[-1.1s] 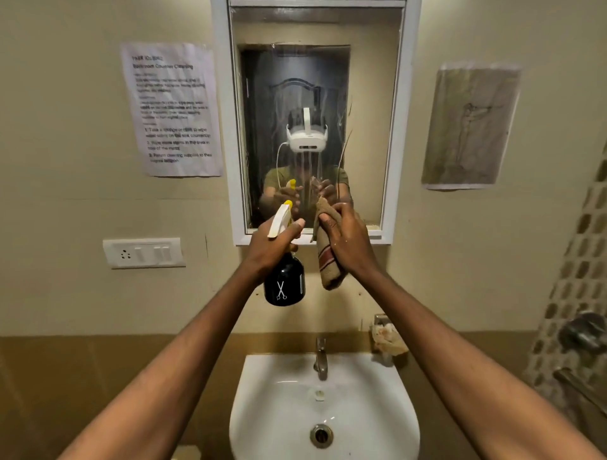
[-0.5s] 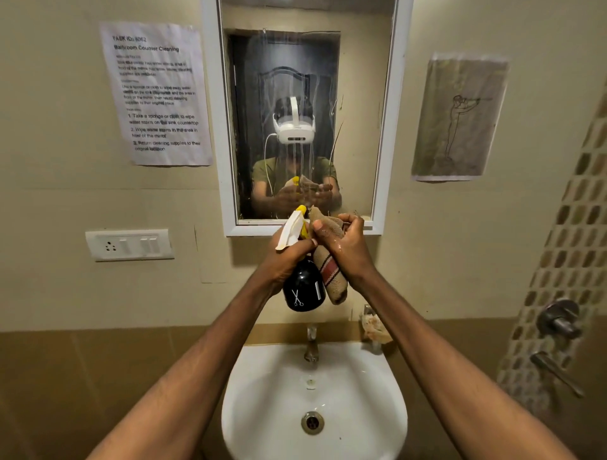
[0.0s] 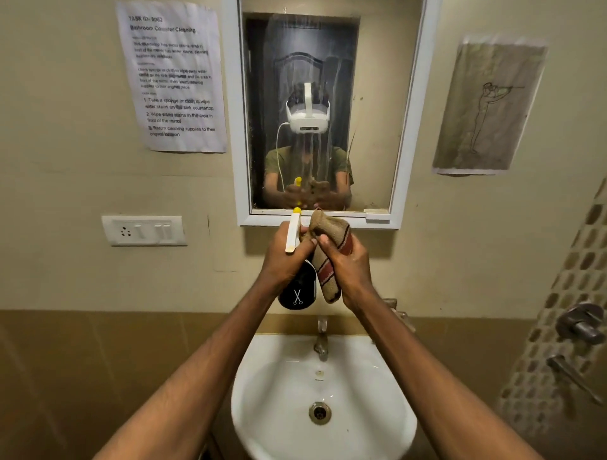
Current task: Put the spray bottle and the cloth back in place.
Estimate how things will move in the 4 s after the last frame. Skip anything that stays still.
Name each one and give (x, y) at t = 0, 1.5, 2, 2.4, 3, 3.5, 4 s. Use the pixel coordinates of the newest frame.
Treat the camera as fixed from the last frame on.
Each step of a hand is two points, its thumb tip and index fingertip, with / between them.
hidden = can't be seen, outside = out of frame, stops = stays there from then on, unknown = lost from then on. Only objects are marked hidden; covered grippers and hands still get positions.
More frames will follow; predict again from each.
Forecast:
black spray bottle with white and yellow nozzle: (297, 270) (91, 412) (112, 455) outside stops
beige cloth with red stripe: (329, 256) (134, 399) (146, 443) outside outside outside (145, 458)
left hand: (316, 238)/(310, 234) (107, 388)/(103, 378) (122, 439)/(119, 425) (124, 445)/(122, 429) (125, 444)/(122, 426) (129, 458)/(123, 442) outside/(120, 442)
right hand: (319, 238)/(326, 230) (132, 368)/(129, 377) (142, 416)/(146, 431) (148, 428)/(147, 445) (145, 459)/(154, 443) outside/(151, 450) outside/(151, 444)

